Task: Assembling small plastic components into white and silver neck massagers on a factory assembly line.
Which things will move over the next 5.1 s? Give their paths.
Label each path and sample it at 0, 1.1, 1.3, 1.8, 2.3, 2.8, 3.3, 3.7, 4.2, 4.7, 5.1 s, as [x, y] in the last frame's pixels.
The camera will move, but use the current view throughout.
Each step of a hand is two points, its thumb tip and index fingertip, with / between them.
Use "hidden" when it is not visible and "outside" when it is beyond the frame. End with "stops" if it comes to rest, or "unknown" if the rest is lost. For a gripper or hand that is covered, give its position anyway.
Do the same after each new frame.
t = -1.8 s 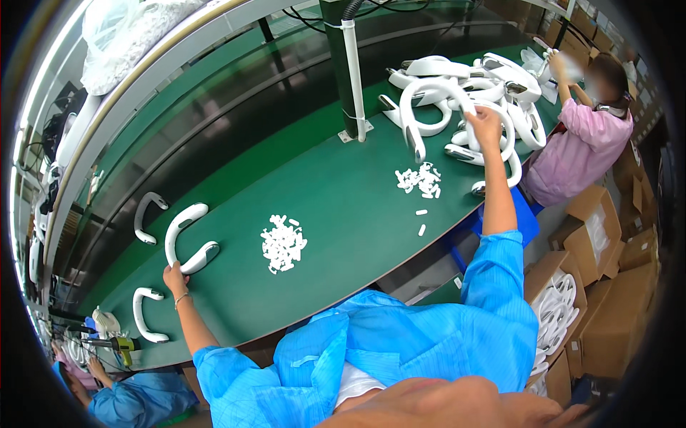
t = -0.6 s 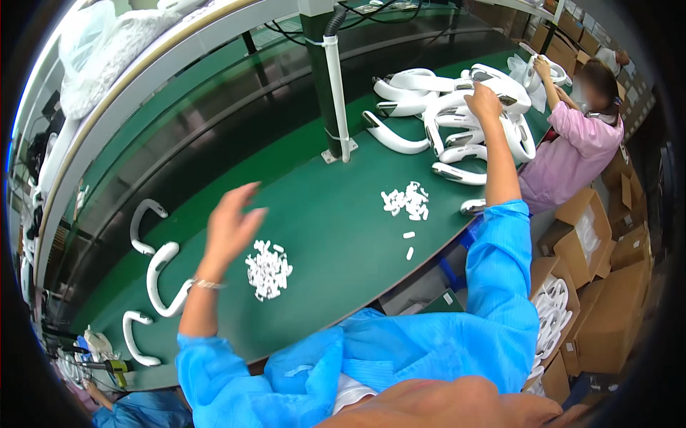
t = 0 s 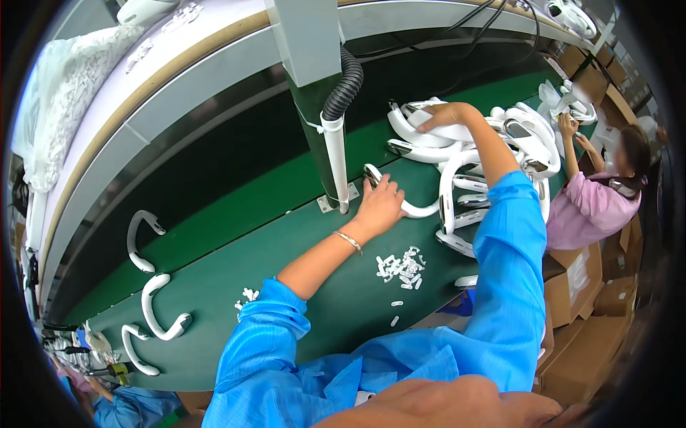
white and silver neck massager: [156, 308] [156, 308] [156, 308] [156, 308] [156, 308] [156, 308] [166, 335] [165, 359] [157, 358] stops
white and silver neck massager: [139, 239] [139, 239] [139, 239] [162, 228] [184, 206] [181, 216] [189, 210] [172, 289] [194, 319] [197, 306] [261, 320]
white and silver neck massager: [437, 121] [424, 148] stops
small white plastic insert: hidden hidden hidden hidden hidden hidden hidden hidden hidden [372, 239] [305, 287]
left hand: [401, 215]/[398, 195] [294, 293]/[292, 278] [224, 295]/[217, 281] [153, 235]/[145, 228] [169, 208]/[159, 197] [148, 294]/[135, 289] [155, 328]/[147, 318] [154, 352]/[146, 347] [187, 324]/[174, 321] [195, 307]/[196, 302] [258, 302]/[261, 293]
right hand: [421, 131]/[423, 114] [422, 285]/[429, 257] [397, 269]/[410, 244] [399, 283]/[398, 261] [371, 281]/[379, 258] [387, 271]/[396, 252] [206, 231]/[209, 210] [220, 296]/[202, 288] [258, 325]/[254, 319] [373, 237]/[375, 235] [312, 289]/[308, 278]

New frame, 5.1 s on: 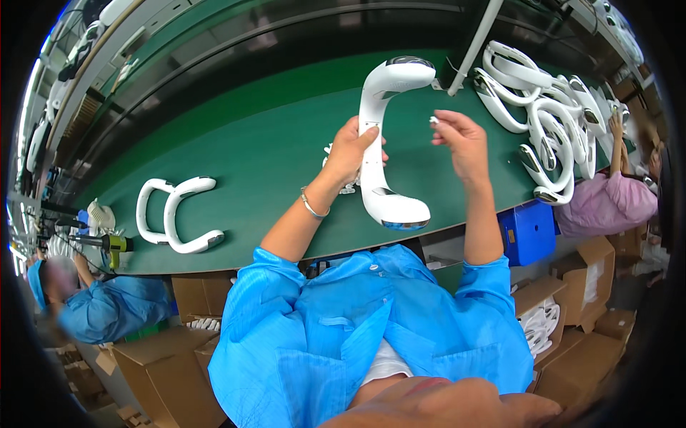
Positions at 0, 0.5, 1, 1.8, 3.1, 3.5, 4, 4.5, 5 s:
white and silver neck massager: [379, 142] [378, 102] [398, 130] [439, 190] [317, 172] [327, 163] [386, 154] [425, 161] [433, 182]
small white plastic insert: [434, 121] [439, 127] [431, 137] hidden hidden hidden hidden hidden hidden
small white plastic insert: hidden hidden hidden hidden [371, 146] [386, 138] [388, 144] [389, 150] hidden
left hand: [377, 128]/[378, 126] [402, 123]/[406, 131] [411, 139]/[412, 138] [421, 167]/[421, 148] [338, 171]/[337, 164] [348, 159]/[348, 144] [389, 157]/[393, 151] [389, 158]/[393, 145] [397, 162]/[395, 146]
right hand: [443, 121]/[438, 113] [442, 130]/[439, 126] [439, 140]/[433, 133] [429, 163]/[430, 155] [382, 151]/[376, 147] [391, 140]/[387, 138] [397, 151]/[391, 152] [397, 157]/[397, 153] [406, 159]/[401, 151]

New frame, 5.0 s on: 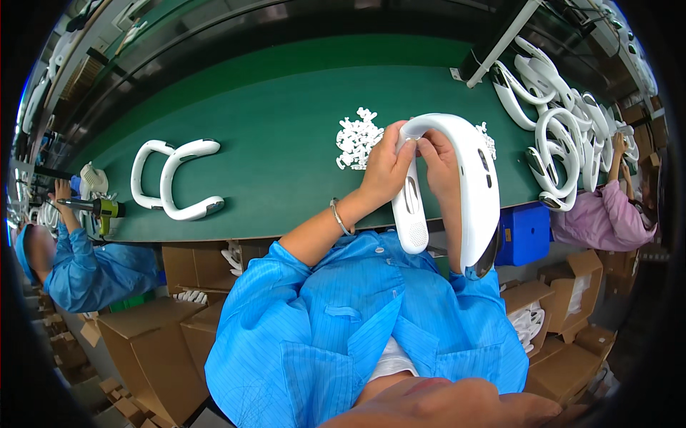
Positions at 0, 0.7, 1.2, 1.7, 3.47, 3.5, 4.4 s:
white and silver neck massager: [178, 180] [178, 180] [178, 180] [178, 180] [188, 179] [187, 177] [417, 155]
white and silver neck massager: [448, 166] [392, 136] [474, 125] [577, 90] hidden hidden [571, 93]
small white plastic insert: hidden hidden hidden hidden [376, 114] [379, 115] [374, 154]
left hand: [412, 142]/[411, 126] [439, 114]/[440, 116] [505, 119]/[498, 119] [454, 105]/[451, 96] [171, 186]/[167, 184] [171, 185]/[166, 183] [378, 156]/[379, 127]
right hand: [419, 141]/[415, 132] [456, 157]/[451, 138] [503, 163]/[486, 155] [587, 124]/[581, 128] [387, 116]/[382, 113] [389, 116]/[383, 114] [384, 156]/[379, 150]

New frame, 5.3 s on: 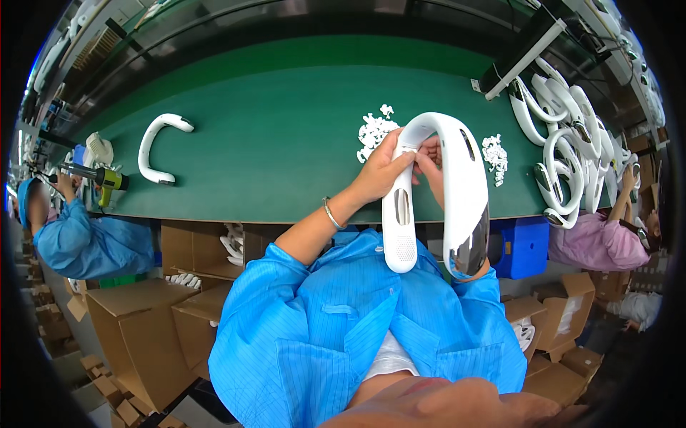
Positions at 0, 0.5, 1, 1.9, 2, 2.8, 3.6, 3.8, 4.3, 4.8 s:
white and silver neck massager: [437, 166] [424, 164] [450, 143] [498, 169] [498, 173] [496, 177] [479, 169] [489, 165] [528, 131] [533, 95]
white and silver neck massager: hidden hidden [576, 212] [576, 212] [576, 212] [576, 212] [576, 212] [576, 212] [558, 220] [551, 199]
small white plastic insert: hidden hidden [494, 149] hidden hidden [477, 158] [479, 178] [500, 173] hidden hidden
left hand: [413, 155]/[417, 133] [408, 151]/[414, 141] [439, 156]/[439, 150] [474, 164]/[476, 149] [473, 158]/[476, 147] [472, 155]/[476, 149] [460, 150]/[460, 150] [474, 158]/[473, 155] [508, 131]/[504, 133] [513, 90]/[517, 97]
right hand: [420, 157]/[423, 149] [420, 149]/[418, 136] [494, 152]/[499, 149] [479, 163]/[483, 154] [481, 165]/[485, 156] [479, 163]/[485, 158] [474, 184]/[477, 172] [502, 176]/[504, 169] [565, 235]/[566, 232] [554, 216]/[554, 214]

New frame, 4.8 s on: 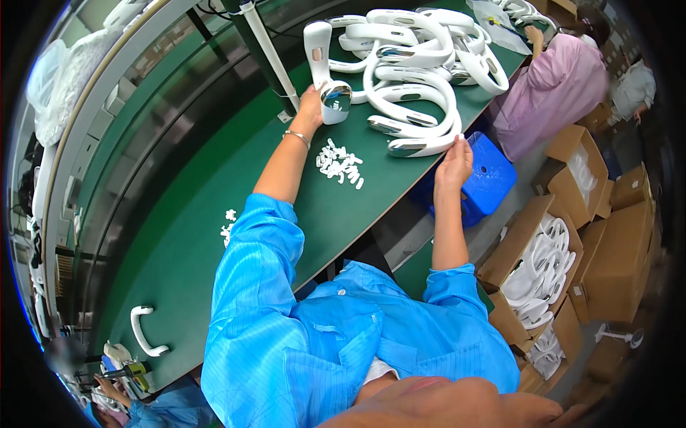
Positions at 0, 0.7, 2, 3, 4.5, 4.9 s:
white and silver neck massager: [324, 75] [298, 182] [301, 186] [262, 206] [219, 297] [252, 312]
white and silver neck massager: [434, 137] [417, 144] stops
white and silver neck massager: hidden [424, 75] [410, 84] [399, 85] [403, 96] [403, 96]
left hand: [322, 81]/[332, 82] [344, 147]/[340, 134] [315, 149]/[321, 147] [306, 169]/[315, 167] [312, 204]/[317, 194] [324, 219]/[326, 204]
right hand: [462, 141]/[461, 138] [362, 149]/[357, 143] [445, 85]/[452, 68] [433, 88]/[443, 77] [319, 206]/[315, 200] [344, 202]/[340, 183]

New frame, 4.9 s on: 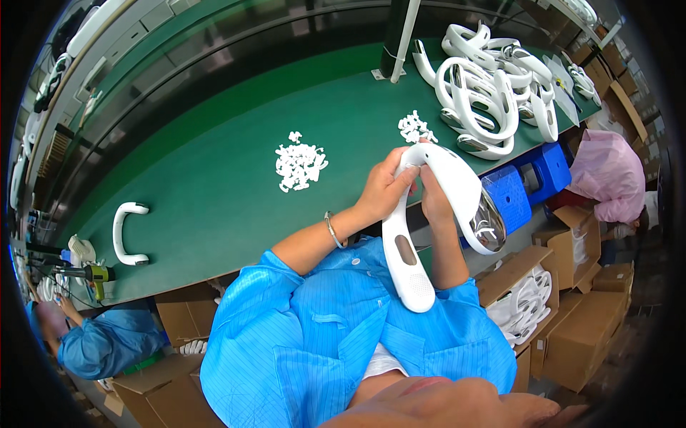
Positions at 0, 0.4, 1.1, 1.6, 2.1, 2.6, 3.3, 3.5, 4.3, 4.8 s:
white and silver neck massager: [434, 198] [416, 198] [562, 69] [568, 102] [574, 67] [574, 67] [574, 67] [574, 67] hidden hidden
pair of white and silver neck massagers: [463, 40] [463, 40] [463, 40] [453, 31] [453, 29] [475, 20] [492, 3] [500, 9] [566, 73] [556, 87]
white and silver neck massager: hidden hidden [506, 53] [506, 53] [506, 53] [548, 62] [573, 52] [573, 52] hidden hidden
left hand: [415, 169]/[417, 158] [409, 159]/[415, 157] [455, 56]/[449, 39] [444, 48]/[438, 30] [433, 40]/[439, 32] [450, 26]/[458, 24] [471, 13]/[477, 11] [477, 14]/[488, 13] [569, 47]/[580, 46] [539, 72]/[538, 71]
right hand: [428, 163]/[430, 147] [414, 162]/[407, 151] [537, 98]/[533, 92] [572, 127]/[570, 132] [518, 56]/[522, 54] [560, 79]/[563, 80] [503, 15]/[491, 9] [506, 4]/[499, 4] [591, 99]/[578, 89] [573, 104]/[569, 104]

